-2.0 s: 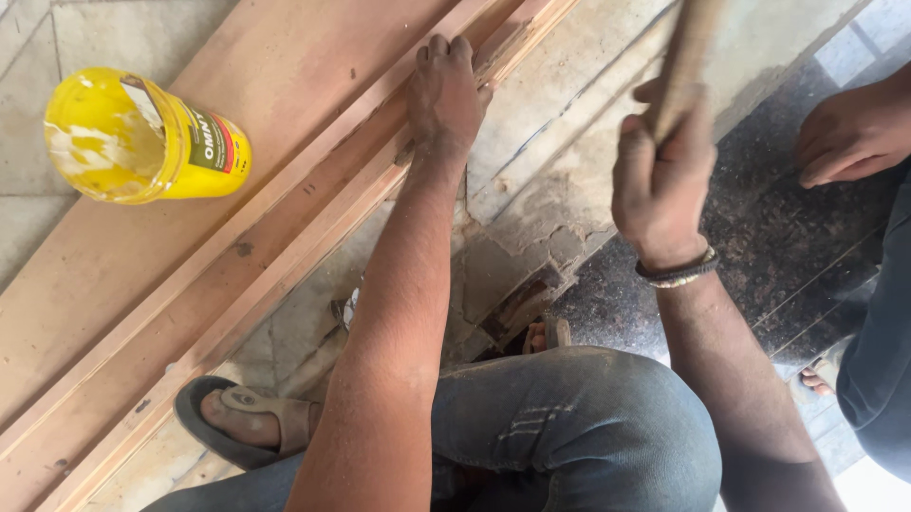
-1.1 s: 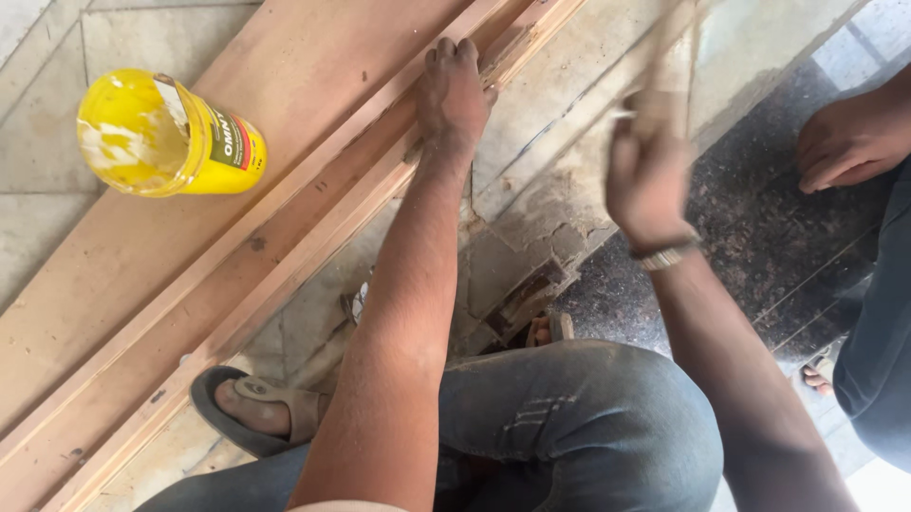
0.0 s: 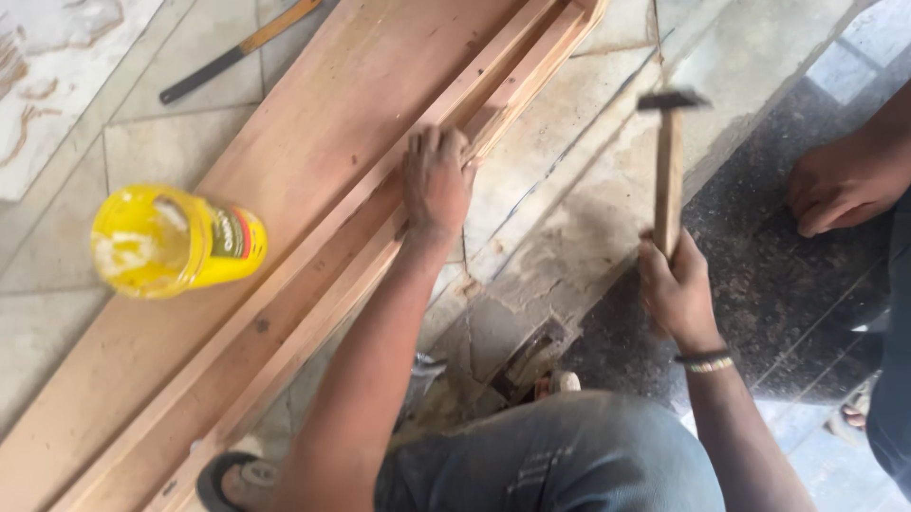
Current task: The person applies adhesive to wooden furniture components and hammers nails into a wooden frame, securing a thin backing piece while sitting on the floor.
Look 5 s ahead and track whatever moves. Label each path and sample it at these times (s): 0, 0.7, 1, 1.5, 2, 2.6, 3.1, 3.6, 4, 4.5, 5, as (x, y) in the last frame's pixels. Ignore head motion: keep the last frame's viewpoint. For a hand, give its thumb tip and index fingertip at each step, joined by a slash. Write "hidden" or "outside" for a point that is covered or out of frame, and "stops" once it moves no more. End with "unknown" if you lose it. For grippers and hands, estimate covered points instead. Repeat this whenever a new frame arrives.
wooden-handled hammer: (669, 192) (661, 256) (641, 252) (673, 188) (563, 173) (552, 155) (579, 91) (549, 73) (624, 76) (648, 230) (628, 236)
short wooden strip with one white face: (481, 142) (524, 94) (525, 87) (423, 170) (453, 150) (460, 127) (454, 130) (461, 121) (462, 126) (473, 138) (503, 94)
left hand: (482, 165)/(460, 145) (538, 96)/(513, 60) (534, 98)/(510, 54) (424, 202)/(403, 193) (465, 130)/(463, 111) (479, 131)/(429, 90) (475, 126)/(431, 101) (473, 123)/(431, 94) (474, 128)/(434, 99) (457, 174)/(435, 160) (511, 101)/(487, 77)
right hand: (643, 244)/(642, 239) (641, 299)/(637, 294) (619, 294)/(616, 291) (645, 243)/(643, 238) (565, 237)/(561, 214) (559, 224)/(558, 201) (564, 149)/(565, 154) (577, 116)/(589, 133) (620, 141)/(616, 156) (636, 268)/(624, 274) (619, 273)/(607, 279)

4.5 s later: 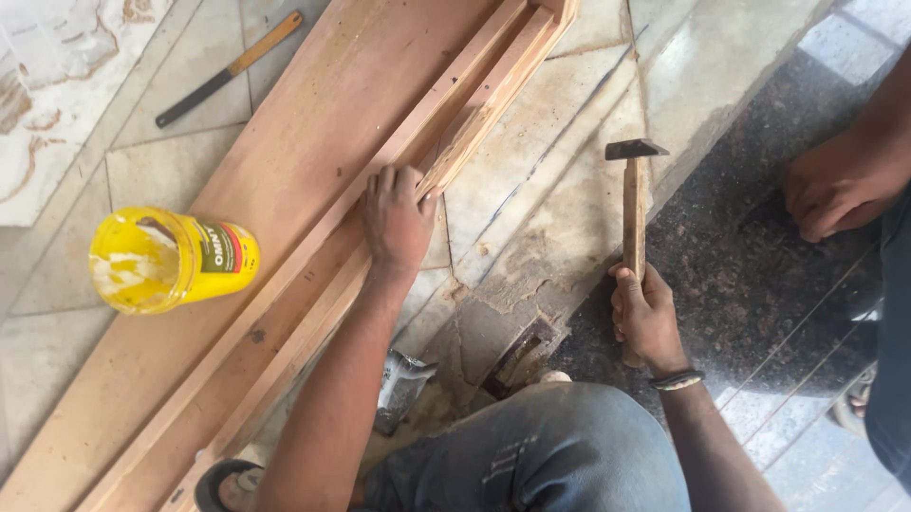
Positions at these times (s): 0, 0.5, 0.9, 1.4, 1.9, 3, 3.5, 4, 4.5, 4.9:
wooden-handled hammer: (633, 232) (614, 238) (603, 229) (652, 191) (674, 192) (656, 207) (657, 197) (655, 178) (656, 181) (648, 175)
short wooden strip with one white face: (455, 151) (485, 105) (483, 93) (397, 223) (379, 252) (397, 244) (381, 229) stops
left hand: (443, 186)/(420, 174) (494, 112)/(468, 90) (487, 104)/(452, 70) (371, 269)/(354, 266) (359, 303)/(340, 304) (403, 259)/(370, 243) (377, 343)/(382, 344) (385, 332)/(389, 334) (385, 340)/(389, 339) (379, 304)/(373, 304)
right hand: (623, 270)/(612, 276) (607, 275)/(597, 282) (594, 265)/(587, 269) (637, 233)/(630, 240) (654, 241)/(648, 242) (638, 256)/(634, 255) (636, 249)/(633, 249) (635, 230)/(636, 231) (636, 229)/(634, 229) (628, 231)/(627, 229)

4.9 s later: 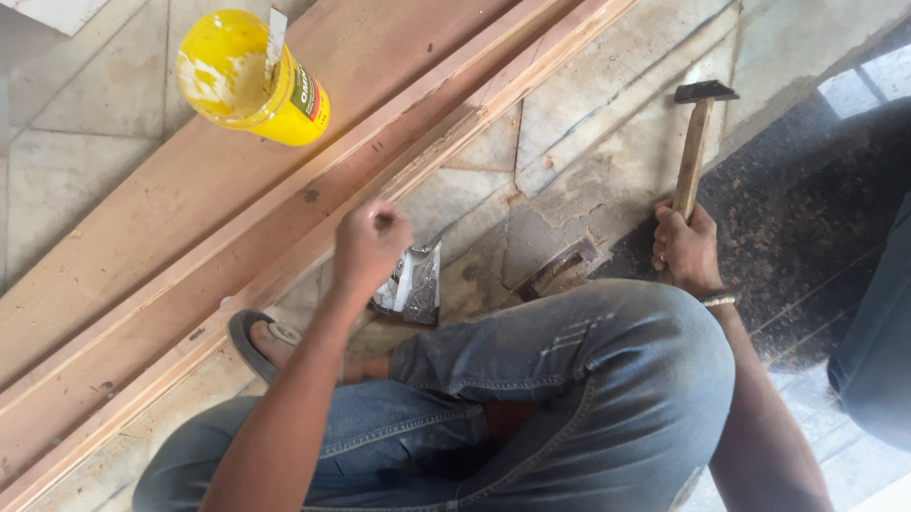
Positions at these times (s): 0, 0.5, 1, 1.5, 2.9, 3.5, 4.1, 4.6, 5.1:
wooden-handled hammer: (690, 161) (593, 146) (591, 138) (561, 135) (601, 153) (583, 167) (581, 238) (578, 203) (553, 218)
short wooden strip with one white face: (427, 156) (427, 156) (427, 156) (427, 156) (427, 156) (427, 156) (427, 156) (436, 184) (423, 215)
small nail: (384, 222) (493, 98) (492, 82) (489, 88) hidden hidden (479, 115) stops
left hand: (411, 220)/(405, 220) (501, 98)/(488, 97) (497, 90)/(492, 86) (497, 99)/(489, 92) (407, 298)/(408, 293) (418, 292)/(420, 293) (414, 285)/(419, 286) (421, 235)/(421, 232) (391, 196)/(384, 184)
right hand: (659, 211)/(658, 211) (597, 204)/(586, 202) (600, 203)/(589, 190) (586, 199)/(592, 194) (615, 222)/(597, 202) (612, 229)/(596, 211) (597, 285)/(593, 278) (593, 250)/(592, 253) (572, 265)/(565, 257)

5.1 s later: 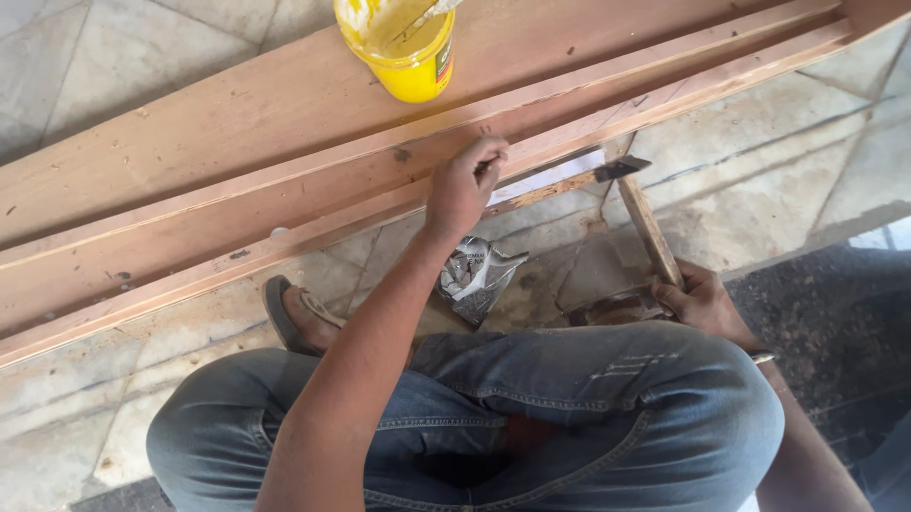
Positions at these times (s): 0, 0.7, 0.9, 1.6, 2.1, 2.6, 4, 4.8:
wooden-handled hammer: (651, 235) (630, 202) (621, 203) (599, 190) (599, 183) (587, 210) (609, 201) (549, 206)
small nail: (498, 156) (505, 154) (510, 152) (519, 152) (520, 153) (511, 158) stops
left hand: (503, 161)/(501, 146) (498, 141)/(491, 163) (502, 151)/(504, 150) (512, 155)/(510, 150) (514, 157)/(511, 154) (510, 158)/(510, 151) (488, 290)/(484, 288) (505, 276)/(509, 274)
right hand: (656, 287)/(647, 277) (644, 259)/(627, 250) (639, 261)/(623, 251) (622, 253)/(615, 208) (625, 251)/(618, 193) (621, 255)/(613, 204) (633, 268)/(619, 221) (570, 267)/(580, 250)

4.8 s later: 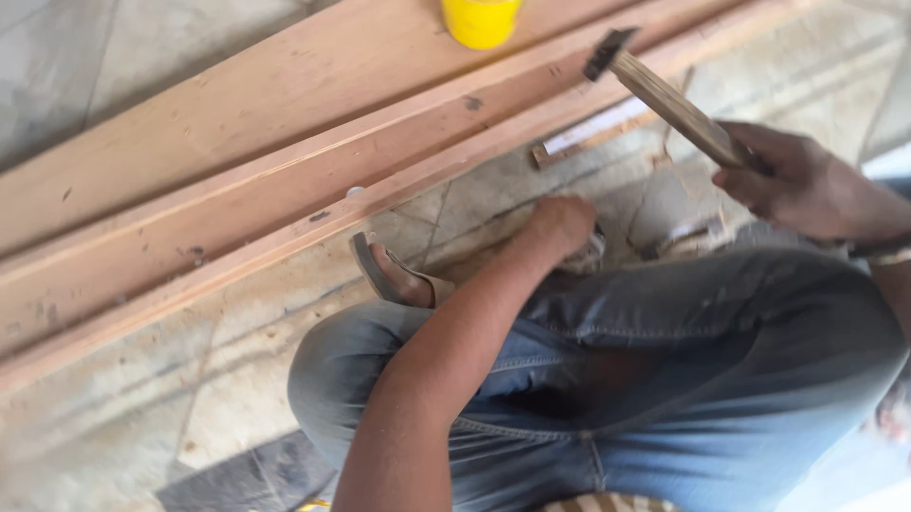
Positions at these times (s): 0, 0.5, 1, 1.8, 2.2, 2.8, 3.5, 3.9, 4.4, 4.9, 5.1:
wooden-handled hammer: (686, 117) (624, 139) (560, 225) (503, 227) (512, 217) (507, 227) (541, 208) (507, 227) (646, 179) (627, 186) (619, 187)
small nail: hidden hidden (419, 149) (421, 164) (423, 165) (426, 165) (423, 161) (426, 167) (463, 150) (511, 128) (511, 128)
left hand: (579, 224)/(580, 223) (529, 155)/(524, 157) (439, 142)/(441, 152) (446, 165)/(444, 160) (445, 169)/(443, 166) (449, 170)/(447, 164) (447, 168)/(447, 162) (448, 169)/(445, 163) (517, 219)/(516, 208) (538, 248)/(534, 253) (550, 239)/(552, 239)
right hand: (713, 176)/(715, 162) (657, 200)/(648, 184) (571, 267)/(550, 250) (513, 294)/(517, 266) (516, 292)/(518, 256) (516, 291)/(519, 263) (520, 285)/(521, 249) (517, 288)/(519, 265) (625, 250)/(617, 205) (617, 256)/(596, 216) (615, 255)/(589, 217)

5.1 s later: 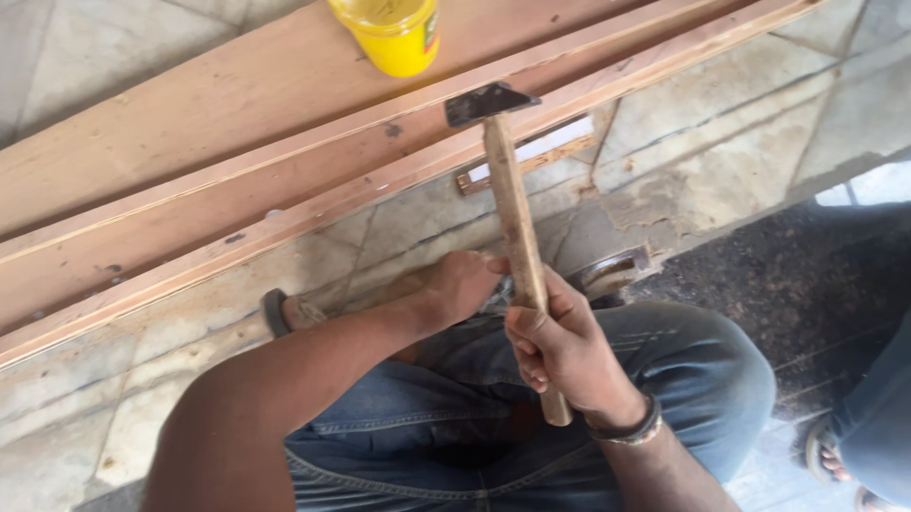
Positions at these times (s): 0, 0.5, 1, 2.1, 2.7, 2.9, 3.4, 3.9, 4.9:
wooden-handled hammer: (520, 235) (513, 221) (519, 244) (301, 289) (293, 253) (314, 273) (354, 248) (466, 227) (467, 222)
small nail: hidden hidden (426, 223) (234, 255) (237, 254) (238, 257) hidden hidden hidden
left hand: (490, 272)/(494, 272) (489, 271)/(484, 276) (435, 238)/(425, 235) (230, 257)/(228, 256) (235, 254)/(230, 253) (235, 257)/(230, 254) (219, 252)/(217, 246) (436, 281)/(441, 277) (446, 282)/(442, 289)
right hand: (513, 306)/(494, 264) (503, 284)/(489, 251) (504, 308)/(496, 278) (326, 347)/(317, 311) (314, 336)/(308, 310) (343, 326)/(347, 309) (384, 319)/(375, 290) (473, 299)/(457, 263) (468, 295)/(455, 259)

